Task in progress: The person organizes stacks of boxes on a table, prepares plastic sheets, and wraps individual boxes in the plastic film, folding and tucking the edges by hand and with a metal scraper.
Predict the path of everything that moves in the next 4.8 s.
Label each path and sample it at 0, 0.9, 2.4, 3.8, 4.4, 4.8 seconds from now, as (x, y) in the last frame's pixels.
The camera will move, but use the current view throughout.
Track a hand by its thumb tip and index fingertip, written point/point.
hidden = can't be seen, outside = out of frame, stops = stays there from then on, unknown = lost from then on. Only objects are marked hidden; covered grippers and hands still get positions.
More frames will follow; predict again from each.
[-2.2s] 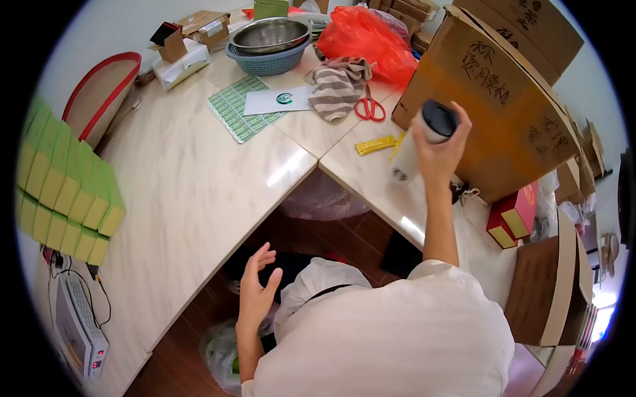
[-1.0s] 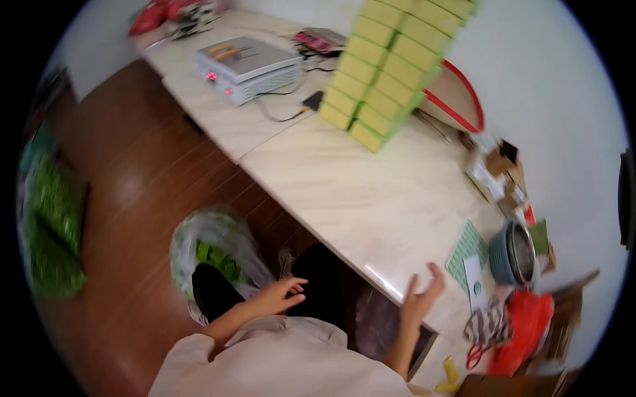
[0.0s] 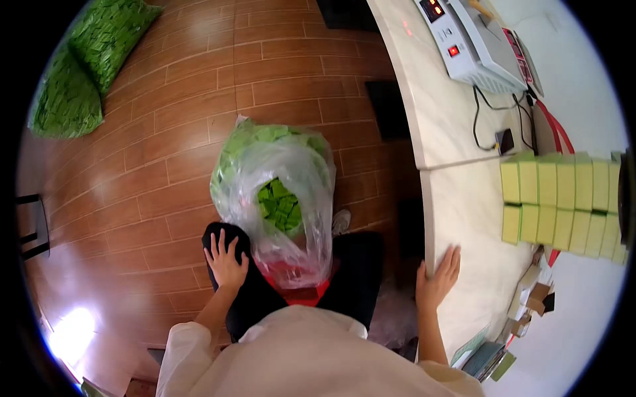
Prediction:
open clear bag of green packets: (275, 198) (265, 172) (129, 283) hidden hidden hidden
stack of green boxes: (561, 181) (561, 181) (561, 181) (561, 181) (585, 192) (582, 191)
left hand: (242, 254)/(234, 237) (258, 200)/(220, 190) (157, 349)/(159, 341) (330, 133)/(327, 129) (516, 168)/(512, 156) (513, 171)/(511, 159)
right hand: (427, 264)/(453, 247) (299, 201)/(333, 189) (110, 271)/(112, 271) (487, 231)/(489, 226) (510, 198)/(512, 197) (511, 194)/(513, 197)

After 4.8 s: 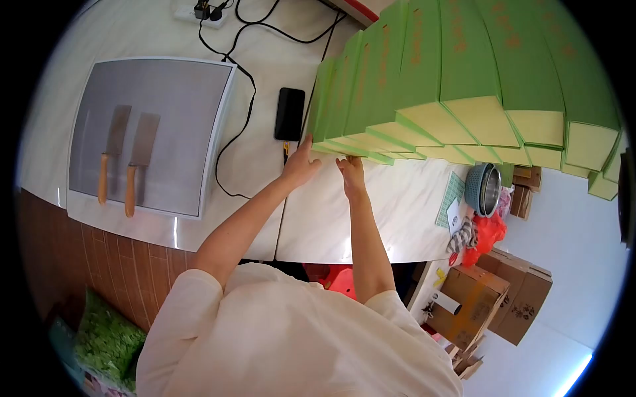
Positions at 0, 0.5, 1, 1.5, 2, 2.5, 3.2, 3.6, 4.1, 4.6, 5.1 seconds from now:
stack of green boxes: (427, 94) (426, 154) (404, 220) (368, 215) stops
stack of green boxes: (477, 155) (477, 155) (477, 155) (477, 155) (477, 155) (477, 155) (452, 99) (436, 108) (433, 160) (448, 201) (463, 215)
left hand: (317, 163)/(308, 135) (309, 222)/(298, 192) (297, 253)/(283, 227) (263, 231)/(254, 211) (262, 241)/(249, 226) (350, 233)/(346, 216) (363, 148)/(355, 132) (371, 162)/(361, 144) (362, 207)/(355, 188) (341, 246)/(326, 225) (322, 259)/(312, 244)
right hand: (339, 166)/(350, 142) (333, 220)/(339, 197) (314, 253)/(316, 232) (290, 262)/(293, 233) (307, 232)/(311, 215) (371, 195)/(372, 188) (400, 136)/(388, 129) (402, 143)/(385, 138) (393, 186)/(377, 180) (368, 233)/(356, 225) (359, 256)/(351, 244)

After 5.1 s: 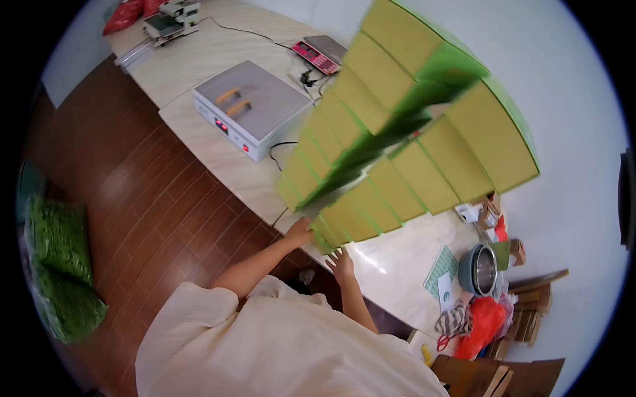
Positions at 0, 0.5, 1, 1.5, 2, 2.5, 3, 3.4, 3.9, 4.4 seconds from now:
stack of green boxes: (422, 179) (404, 185) stops
green box with round logo: (492, 129) (492, 129) (497, 137) (452, 172) (336, 240) (158, 249) (86, 217) (70, 160) (139, 70) (193, 64)
left hand: (313, 230)/(309, 220) (301, 222)/(305, 212) (298, 214)/(303, 205) (330, 166)/(358, 162) (218, 203)/(280, 179) (136, 264)/(152, 243) (94, 221)/(110, 211) (82, 196)/(94, 192) (111, 120)/(118, 124) (119, 94)/(125, 96)
right hand: (343, 247)/(339, 246) (427, 234)/(431, 231) (481, 173)/(541, 153) (426, 283)/(455, 302) (308, 332)/(298, 363) (204, 282)/(198, 233) (118, 203)/(101, 183) (98, 165)/(103, 159) (148, 89)/(161, 78) (200, 80)/(212, 68)

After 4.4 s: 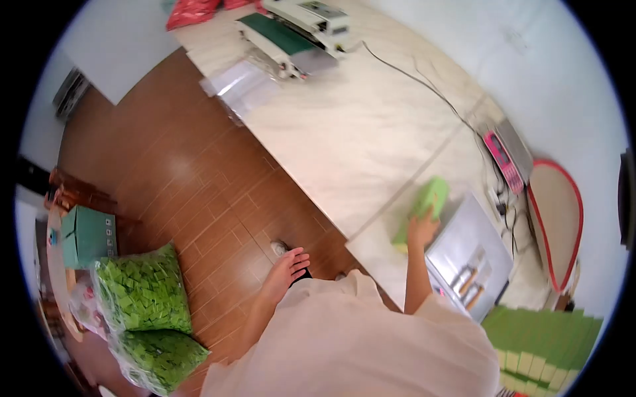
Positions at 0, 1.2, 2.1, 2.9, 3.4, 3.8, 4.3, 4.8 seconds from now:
bunch of clear plastic sheets: (241, 87) (241, 87) (237, 83) (231, 69) (234, 71) (232, 70) (232, 71) (254, 57)
left hand: (288, 252)/(299, 248) (173, 131)/(181, 133) (210, 81)/(211, 85) (204, 69)/(210, 76) (204, 73)/(209, 78) (207, 74)/(207, 78) (210, 69)/(208, 74) (205, 85)/(206, 89)
right hand: (415, 217)/(434, 205) (238, 110)/(242, 96) (232, 94)/(236, 88) (205, 77)/(214, 72) (224, 75)/(223, 79) (218, 71)/(219, 74) (221, 74)/(222, 76) (245, 36)/(252, 39)

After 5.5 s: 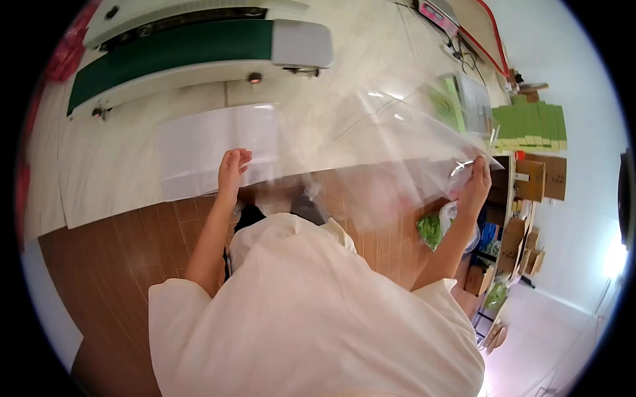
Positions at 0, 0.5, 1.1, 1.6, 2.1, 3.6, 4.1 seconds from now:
bunch of clear plastic sheets: (412, 154) (429, 152) (468, 93) (403, 87) (387, 88) (387, 83) (394, 77)
single clear plastic sheet: hidden (307, 146) (304, 135) (300, 129) (338, 133) hidden hidden
left hand: (236, 150)/(246, 151) (293, 144)/(272, 131) (316, 147)/(292, 140) (298, 145)/(290, 147) (334, 141)/(332, 143) (360, 86)/(341, 78) (369, 81)/(359, 82)
right hand: (481, 159)/(473, 152) (470, 142)/(461, 137) (490, 107)/(491, 98) (387, 121)/(386, 108) (379, 140)/(378, 120) (408, 73)/(411, 68) (411, 77)/(414, 68)

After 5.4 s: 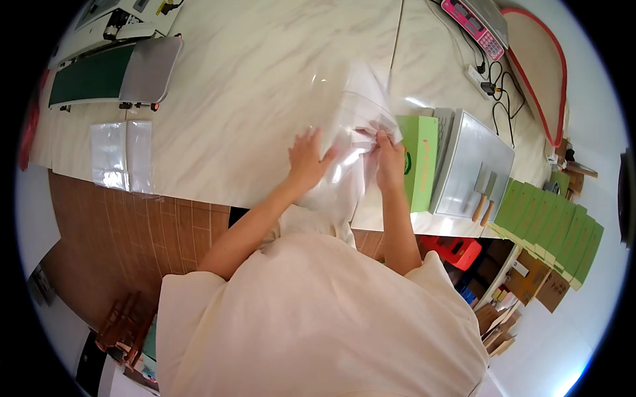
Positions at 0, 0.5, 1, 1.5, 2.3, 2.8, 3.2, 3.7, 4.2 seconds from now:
bunch of clear plastic sheets: (356, 139) (354, 138) (355, 139) (352, 139) (413, 165) (336, 135) (317, 137) (302, 131) (301, 138)
single clear plastic sheet: (318, 109) (314, 108) (286, 129) (280, 135) hidden hidden hidden hidden hidden
left hand: (333, 151)/(315, 128) (332, 146)/(317, 133) (264, 137)/(265, 139) (242, 139)/(243, 142) (387, 152)/(387, 143) (246, 150)/(268, 157) (264, 146)/(260, 147) (244, 153)/(243, 151) (247, 143)/(243, 144)
right hand: (381, 130)/(369, 124) (373, 137)/(363, 134) (373, 140)/(365, 137) (373, 138)/(365, 132) (437, 154)/(432, 136) (283, 124)/(300, 106) (326, 104)/(333, 93) (316, 82)/(324, 61) (374, 123)/(392, 104)

